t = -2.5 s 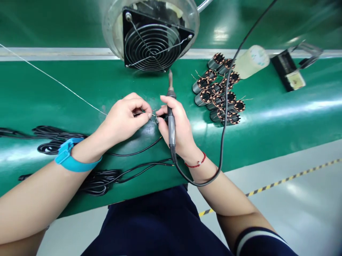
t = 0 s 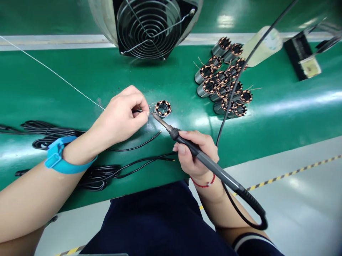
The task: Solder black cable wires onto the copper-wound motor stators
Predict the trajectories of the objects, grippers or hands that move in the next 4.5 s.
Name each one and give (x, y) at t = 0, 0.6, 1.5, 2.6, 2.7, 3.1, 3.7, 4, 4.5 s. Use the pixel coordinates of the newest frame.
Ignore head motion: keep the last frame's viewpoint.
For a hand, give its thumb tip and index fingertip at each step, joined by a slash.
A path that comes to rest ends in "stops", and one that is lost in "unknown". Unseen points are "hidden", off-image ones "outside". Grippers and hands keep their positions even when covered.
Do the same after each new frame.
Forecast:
soldering iron: (202, 156) (195, 146) (173, 110) (167, 116) (169, 116) (197, 127) (197, 121) (163, 122) (168, 116)
copper-wound motor stator: (163, 109) (163, 109) (162, 108) (159, 115) (157, 116) (138, 97) (137, 91) stops
copper-wound motor stator: hidden hidden hidden hidden hidden hidden (188, 113) (155, 117) (157, 119)
bundled black cable: (52, 135) (51, 135) (43, 133) (46, 133) (46, 133) (38, 133) (45, 134) stops
thin solder wire: (53, 73) (49, 69) (17, 55) (29, 76) (26, 79) (21, 84) (15, 86) outside outside
left hand: (144, 113)/(145, 117) (143, 111)/(145, 117) (145, 111)/(145, 113) (149, 109)/(145, 116) (150, 113)/(147, 122) (114, 71)/(122, 75) (153, 108)/(153, 116) (151, 108)/(143, 117) (150, 114)/(147, 116)
right hand: (177, 145)/(179, 134) (172, 134)/(172, 114) (161, 114)/(158, 90) (156, 114)/(151, 97) (156, 112)/(152, 96) (190, 118)/(180, 104) (188, 119)/(185, 108) (161, 122)/(150, 110) (155, 127)/(151, 108)

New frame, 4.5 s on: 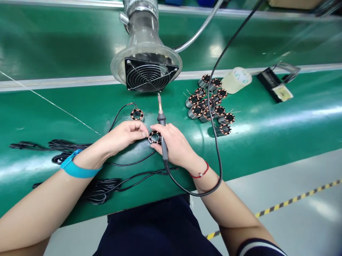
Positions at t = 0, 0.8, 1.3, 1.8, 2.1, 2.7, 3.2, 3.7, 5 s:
soldering iron: (163, 135) (166, 137) (173, 132) (169, 135) (168, 135) (176, 135) (183, 136) (185, 136) (177, 139)
copper-wound motor stator: (154, 138) (157, 137) (159, 132) (158, 135) (158, 136) (164, 135) (168, 133) hidden (161, 137)
thin solder wire: (52, 103) (60, 92) (62, 94) (60, 90) (63, 89) (75, 79) (72, 111) (65, 115) (62, 115)
left hand: (148, 134)/(145, 135) (145, 135)/(142, 139) (153, 137)/(148, 141) (147, 130)/(145, 133) (149, 134)/(148, 137) (150, 155)/(148, 155) (153, 140)/(149, 141) (154, 139)/(150, 140) (155, 139)/(151, 143)
right hand: (153, 144)/(149, 129) (157, 143)/(153, 128) (156, 137)/(161, 120) (158, 141)/(156, 125) (158, 142)/(155, 126) (171, 140)/(164, 122) (164, 137)/(170, 117) (165, 132)/(172, 116) (161, 140)/(165, 122)

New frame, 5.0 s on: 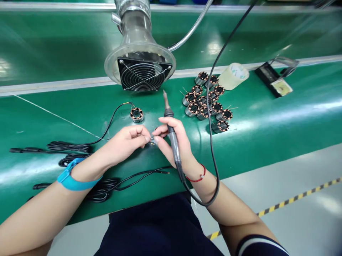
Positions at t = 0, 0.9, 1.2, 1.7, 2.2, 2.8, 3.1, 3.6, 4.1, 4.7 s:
soldering iron: (173, 137) (197, 161) (196, 161) (194, 161) (181, 149) (164, 133) (162, 132) (170, 133) (167, 134) (181, 149)
thin solder wire: (58, 116) (61, 115) (65, 118) (67, 118) (66, 116) (63, 113) (58, 113) (59, 113) (62, 109) (71, 109)
left hand: (151, 138)/(148, 142) (146, 133)/(144, 137) (146, 132)/(144, 136) (146, 132)/(143, 136) (146, 131)/(144, 135) (144, 130)/(144, 132) (144, 130)/(142, 128) (149, 133)/(145, 133) (143, 133)/(144, 136) (142, 134)/(143, 137)
right hand: (157, 138)/(161, 120) (174, 149)/(174, 142) (172, 149)/(171, 144) (172, 148)/(171, 144) (166, 145)/(167, 128) (156, 130)/(147, 117) (154, 135)/(147, 117) (152, 133)/(157, 111) (153, 136)/(151, 117) (165, 139)/(163, 122)

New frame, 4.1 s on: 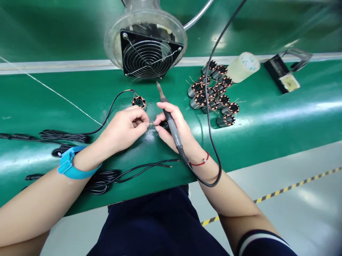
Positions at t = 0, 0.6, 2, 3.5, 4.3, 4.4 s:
soldering iron: (172, 125) (189, 142) (194, 151) (174, 127) (168, 124) (165, 123)
bundled black cable: (61, 141) (66, 139) (72, 138) (65, 140) stops
thin solder wire: (53, 91) (64, 91) (75, 103) (62, 83) (66, 86) (66, 89)
left hand: (146, 124)/(147, 127) (145, 125)/(146, 128) (146, 125)/(146, 128) (151, 124)/(154, 125) (147, 124)/(147, 125) (146, 124)/(148, 125)
right hand: (156, 127)/(156, 106) (171, 131)/(171, 111) (173, 141)/(174, 129) (158, 124)/(159, 106) (157, 119)/(153, 106) (157, 121)/(152, 106)

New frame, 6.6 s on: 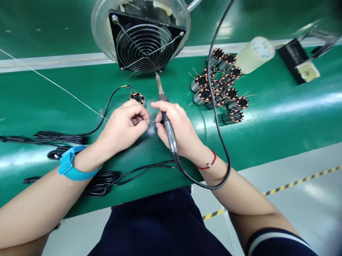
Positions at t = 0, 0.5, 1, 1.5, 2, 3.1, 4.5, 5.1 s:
soldering iron: (167, 122) (167, 123) (165, 123) (167, 125) (190, 117) (199, 115) (167, 143) (179, 132)
copper-wound motor stator: (137, 99) (137, 99) (137, 99) (137, 99) (134, 99) outside outside outside
copper-wound motor stator: (161, 121) (161, 121) (158, 124) (157, 125) (138, 115) (109, 4) outside outside
bundled black cable: (58, 142) (47, 142) (55, 145) (48, 149) (29, 141) (67, 66) hidden hidden
bundled black cable: (102, 183) (102, 183) (102, 183) (102, 183) (102, 183) (102, 183) (102, 183) (86, 165)
thin solder wire: (55, 83) (34, 99) (39, 98) (28, 79) outside (66, 35) outside outside
left hand: (145, 122)/(147, 124) (146, 120)/(141, 123) (152, 122)/(147, 124) (149, 123)/(145, 131) (134, 111)/(135, 107) (86, 87)/(76, 85) (137, 152)/(134, 164) (79, 173)/(83, 160)
right hand: (161, 122)/(150, 106) (161, 125)/(152, 105) (157, 127)/(149, 108) (157, 121)/(152, 105) (178, 113)/(176, 94) (184, 111)/(181, 95) (160, 140)/(144, 131) (167, 131)/(155, 117)

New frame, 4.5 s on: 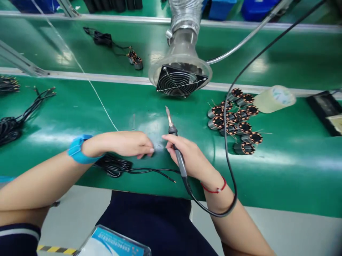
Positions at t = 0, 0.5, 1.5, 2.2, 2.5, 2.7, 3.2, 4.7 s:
soldering iron: (177, 151) (189, 145) (213, 128) (183, 143) (184, 144) (182, 146) (185, 144) (187, 143)
copper-wound motor stator: hidden hidden (209, 128) (175, 139) (176, 140) (173, 143) (175, 141) (179, 138)
bundled black cable: (114, 166) (111, 151) (106, 147) (120, 158) stops
thin solder wire: (85, 75) (48, 94) (93, 102) (92, 80) (98, 93) (101, 89) (107, 91) (108, 96)
left hand: (154, 150)/(148, 159) (107, 154)/(111, 146) (157, 148)/(156, 142) (168, 134)/(163, 138) (168, 137)/(164, 139) (170, 133)/(166, 135) (165, 138)/(163, 141) (169, 150)/(167, 147)
right hand: (173, 147)/(163, 136) (180, 141)/(174, 128) (210, 126)/(207, 116) (179, 145)/(172, 130) (175, 148)/(174, 130) (171, 148)/(169, 132) (171, 147)/(173, 131) (181, 145)/(177, 128)

